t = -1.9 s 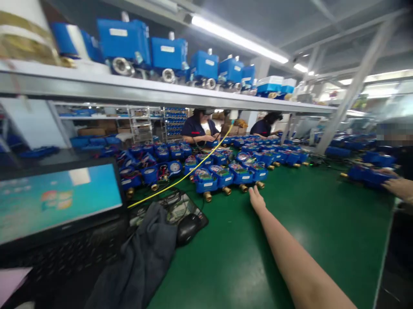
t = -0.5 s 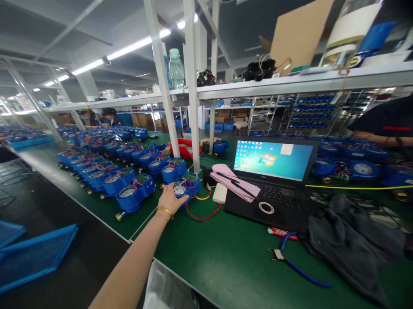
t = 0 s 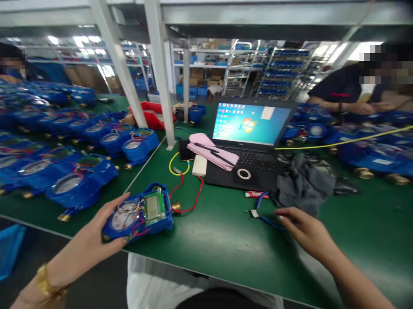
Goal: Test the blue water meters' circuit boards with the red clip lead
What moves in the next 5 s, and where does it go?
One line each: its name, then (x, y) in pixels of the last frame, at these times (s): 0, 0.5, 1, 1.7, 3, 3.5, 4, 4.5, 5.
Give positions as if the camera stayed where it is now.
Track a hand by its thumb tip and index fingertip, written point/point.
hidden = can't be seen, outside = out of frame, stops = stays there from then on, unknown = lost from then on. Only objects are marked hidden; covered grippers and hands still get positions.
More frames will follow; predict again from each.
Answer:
blue water meter with open circuit board: (139, 215) (128, 231) (150, 235) (163, 235) (165, 223) (166, 220) stops
red clip lead: (188, 209) (188, 209) (182, 208) hidden (160, 201) (167, 199) (167, 199) (167, 198) (172, 196)
left hand: (128, 230)/(128, 194) (116, 250)/(115, 209) (141, 261)/(134, 212) (161, 200)/(166, 221) (184, 238)/(168, 206) (183, 236)/(168, 205) (182, 234)/(167, 204) (180, 232)/(167, 203) (177, 232)/(166, 204)
right hand: (284, 220)/(279, 217) (233, 204)/(228, 206) (180, 167)/(179, 167) (185, 187)/(174, 185) (176, 228)/(173, 225) (179, 227)/(174, 225) (178, 225)/(174, 225) (175, 227)/(173, 226) (175, 225)/(176, 232)

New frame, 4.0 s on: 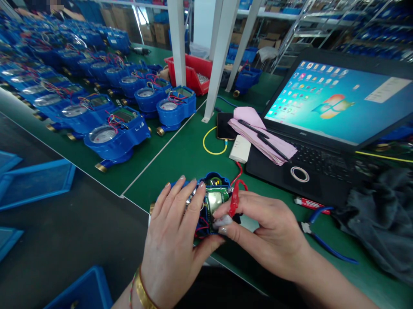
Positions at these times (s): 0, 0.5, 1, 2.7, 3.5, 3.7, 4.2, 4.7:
red clip lead: (235, 197) (232, 196) (230, 195) (229, 198) (225, 191) (225, 191) (223, 190) (222, 189)
left hand: (221, 230)/(207, 189) (217, 226)/(207, 188) (212, 224)/(205, 188) (203, 226)/(201, 192) (210, 223)/(203, 188) (211, 224)/(204, 188) (212, 224)/(203, 189) (206, 223)/(201, 189)
right hand: (220, 221)/(217, 221) (217, 222)/(215, 221) (219, 221)/(220, 231) (215, 226)/(217, 228) stops

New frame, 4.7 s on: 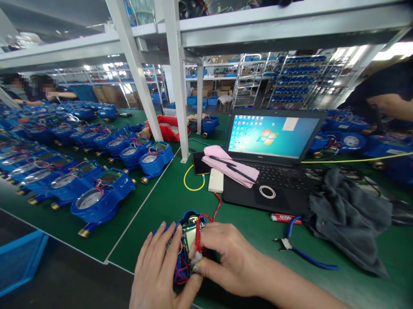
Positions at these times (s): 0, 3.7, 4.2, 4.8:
blue water meter with open circuit board: (103, 196) (103, 196) (106, 202) (148, 243)
red clip lead: (199, 227) (213, 235) (213, 235) (225, 195)
left hand: (193, 268)/(181, 232) (161, 185)/(137, 167) (113, 207)/(86, 196) (141, 265)/(135, 223)

